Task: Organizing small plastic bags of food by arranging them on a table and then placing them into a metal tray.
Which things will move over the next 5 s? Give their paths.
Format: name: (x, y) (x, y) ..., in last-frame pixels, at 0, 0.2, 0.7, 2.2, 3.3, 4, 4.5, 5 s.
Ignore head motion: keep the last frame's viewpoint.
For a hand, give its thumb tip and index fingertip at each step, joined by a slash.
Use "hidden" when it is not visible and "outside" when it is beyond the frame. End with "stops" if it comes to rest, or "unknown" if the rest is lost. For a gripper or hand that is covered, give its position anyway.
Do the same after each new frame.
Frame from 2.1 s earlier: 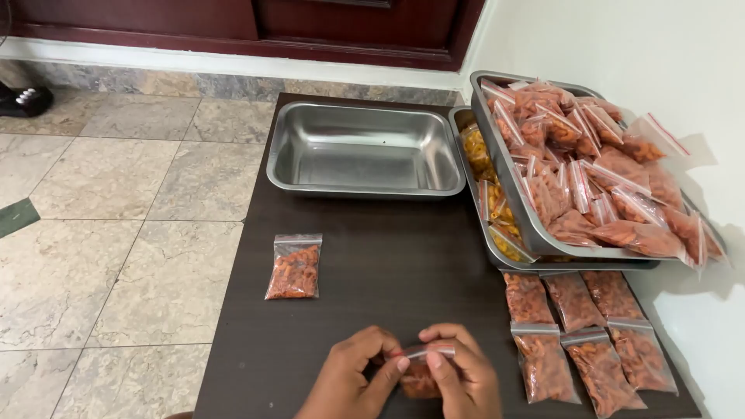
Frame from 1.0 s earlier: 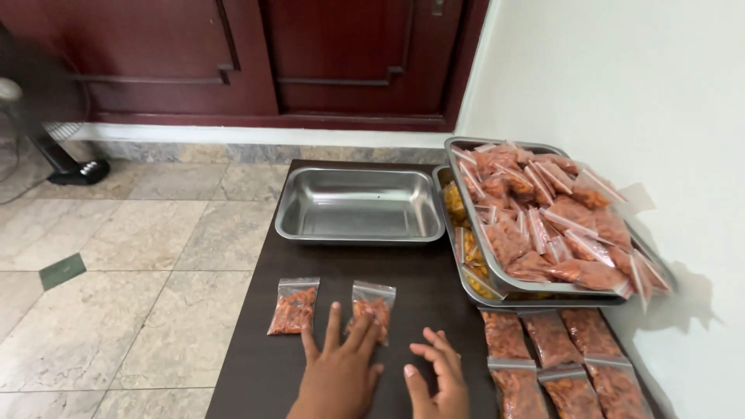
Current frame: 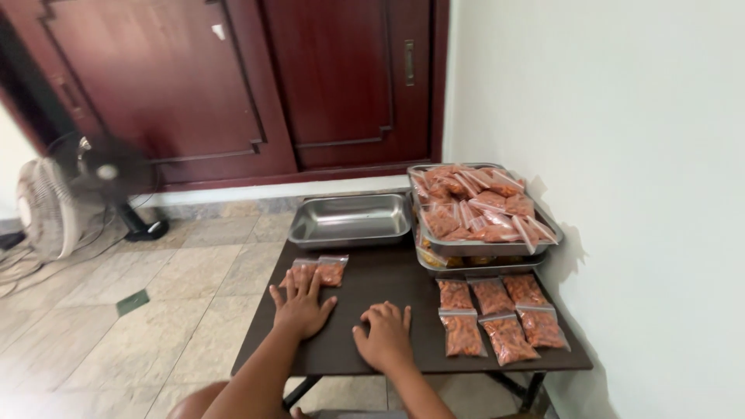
small zip bag of orange snacks: (462, 333) (462, 333) (462, 333) (355, 308) (361, 311) (362, 304) (309, 313) (289, 295)
small zip bag of orange snacks: (454, 293) (454, 293) (454, 293) (454, 293) (454, 293) (454, 293) (454, 293) (376, 318)
left hand: (336, 297)/(317, 271) (331, 304)/(301, 280) (360, 313)/(333, 300) (339, 313)/(345, 300) (355, 310)/(347, 316) (360, 305)/(362, 311) (296, 303)/(291, 291) (321, 317)/(309, 315)
right hand: (356, 328)/(362, 323) (356, 331)/(361, 326) (374, 325)/(369, 318) (369, 331)/(357, 307) (394, 306)/(392, 309) (374, 308)/(373, 312) (431, 300)/(438, 284) (379, 328)/(368, 319)

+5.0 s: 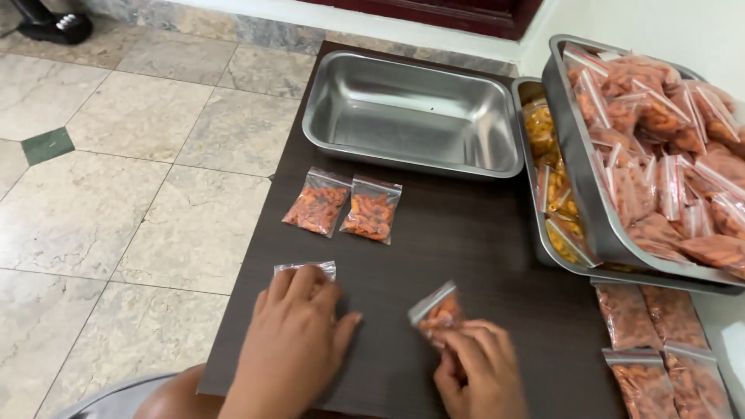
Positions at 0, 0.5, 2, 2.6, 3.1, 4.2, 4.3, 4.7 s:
small zip bag of orange snacks: (305, 279) (304, 308) stops
small zip bag of orange snacks: (440, 317) (434, 406) (445, 383) (453, 371) (370, 313) stops
small zip bag of orange snacks: (641, 385) (641, 385) (641, 385) (641, 385) (641, 385) (488, 381) (484, 383) (481, 408)
left hand: (358, 318)/(335, 303) outside/(457, 365) (439, 357)/(434, 362) (441, 362)/(446, 359) (406, 314)/(392, 285) (462, 380)/(468, 329) (464, 373)/(469, 353) (472, 385)/(479, 383)
right hand: (452, 352)/(438, 335) (456, 351)/(444, 335) (469, 350)/(460, 351) (450, 366)/(446, 358) (512, 338)/(507, 336) (505, 393)/(490, 361) (499, 397)/(482, 362) (482, 389)/(475, 373)

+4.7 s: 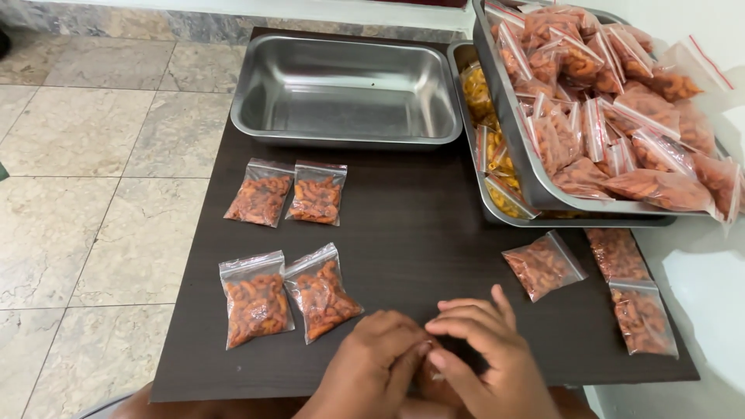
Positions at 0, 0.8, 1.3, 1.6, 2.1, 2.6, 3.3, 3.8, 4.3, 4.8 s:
small zip bag of orange snacks: (435, 367) (445, 336) (437, 336) (429, 322) (381, 190) stops
small zip bag of orange snacks: (542, 265) (542, 265) (542, 265) (542, 265) (542, 265) (490, 274) (420, 336) (453, 344) (440, 338) (451, 349)
left hand: (424, 346)/(432, 343) (413, 351)/(440, 339) (414, 326)/(414, 335) (414, 329)/(387, 269) (395, 368)/(372, 303) (437, 349)/(433, 301) (408, 315)/(412, 321) (426, 331)/(424, 340) (425, 337)/(419, 353) (425, 332)/(421, 341)
right hand: (434, 349)/(428, 335) (430, 334)/(430, 319) (475, 311)/(471, 312) (509, 379)/(509, 398) (436, 373)/(432, 314) (472, 310)/(484, 266) (464, 339)/(450, 296) (462, 314)/(456, 322) (416, 376)/(420, 306) (437, 339)/(437, 338)

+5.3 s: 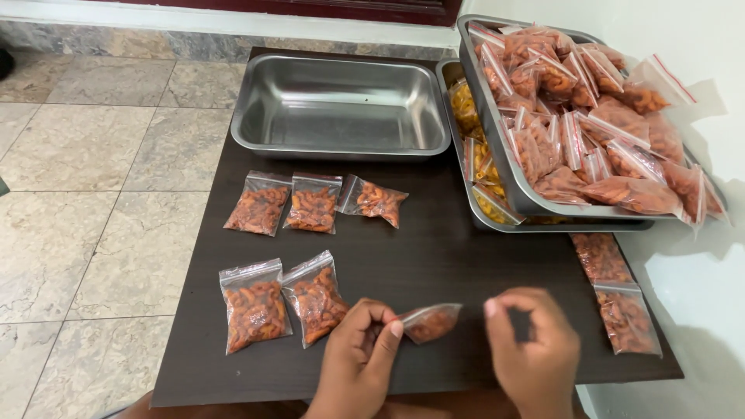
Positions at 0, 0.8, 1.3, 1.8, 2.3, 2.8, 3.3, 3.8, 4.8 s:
small zip bag of orange snacks: (430, 322) (433, 357) (424, 328) (391, 285) (353, 277) stops
small zip bag of orange snacks: (627, 319) (627, 319) (627, 319) (627, 319) (623, 316) (463, 347) (425, 347) (427, 334) (419, 314)
left hand: (397, 322)/(397, 329) (420, 344)/(417, 347) (403, 328)/(401, 338) (440, 363)/(437, 327) (437, 368)/(410, 308) (432, 358)/(425, 303) (426, 353)/(429, 337) (412, 334)/(402, 356) (402, 328)/(399, 338)
right hand: (496, 299)/(497, 307) (436, 338)/(434, 341) (455, 345)/(457, 299) (434, 324)/(418, 305) (600, 335)/(627, 319) (462, 366)/(476, 359) (432, 345)/(429, 352) (456, 329)/(451, 302) (482, 316)/(477, 315)

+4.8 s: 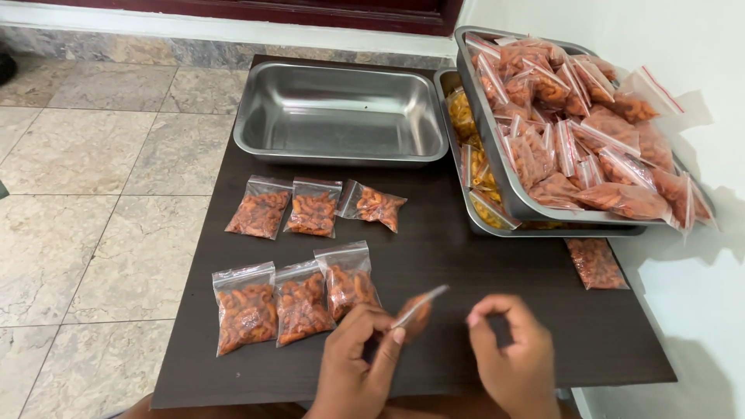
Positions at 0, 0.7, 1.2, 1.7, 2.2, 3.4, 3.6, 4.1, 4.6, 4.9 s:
small zip bag of orange snacks: (417, 312) (428, 349) (428, 337) (422, 284) stops
small zip bag of orange snacks: (596, 264) (596, 264) (596, 264) (596, 264) (519, 295) (438, 358) (425, 347) (437, 351) (410, 326) (434, 341)
left hand: (400, 329)/(397, 339) (417, 341)/(412, 348) (403, 329)/(401, 334) (406, 335)/(397, 356) (420, 344)/(391, 374) (425, 345)/(416, 358) (414, 336)/(388, 362) (416, 341)/(415, 319) (395, 327)/(389, 335) (413, 343)/(430, 340)
right hand: (479, 319)/(473, 317) (434, 333)/(437, 336) (442, 352)/(452, 312) (560, 284)/(587, 265) (490, 325)/(516, 328) (447, 329)/(446, 339) (438, 323)/(452, 324) (430, 346)/(429, 347) (473, 318)/(467, 315) (425, 345)/(420, 332)

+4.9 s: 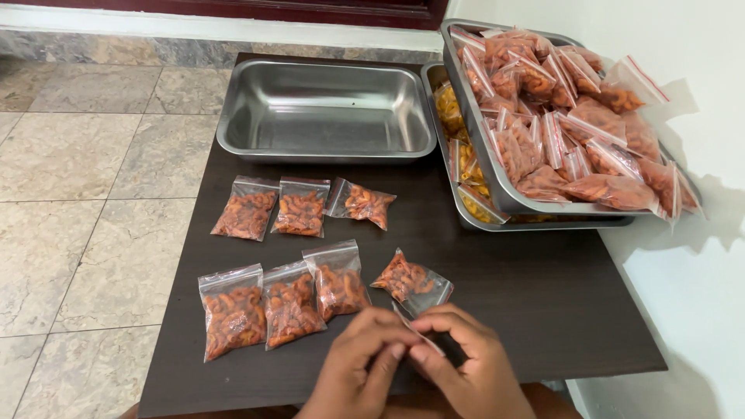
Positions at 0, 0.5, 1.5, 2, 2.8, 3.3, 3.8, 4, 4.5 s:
small zip bag of orange snacks: (419, 343) (424, 353) (413, 339) (408, 350) (415, 352) (442, 340) (507, 301) (512, 299) (494, 285)
left hand: (403, 343)/(420, 340) (412, 345)/(397, 357) (389, 329)/(387, 347) (412, 352)/(401, 334) (394, 323)/(397, 342) (381, 334)/(400, 320) (398, 323)/(412, 342) (403, 330)/(413, 344) (410, 342)/(418, 350)
right hand: (415, 345)/(410, 331) (434, 323)/(439, 327) (441, 327)/(445, 304) (430, 350)/(427, 312) (430, 342)/(436, 328) (441, 347)/(436, 336) (560, 326)/(531, 285) (619, 312)/(598, 298) (500, 300)/(499, 290)

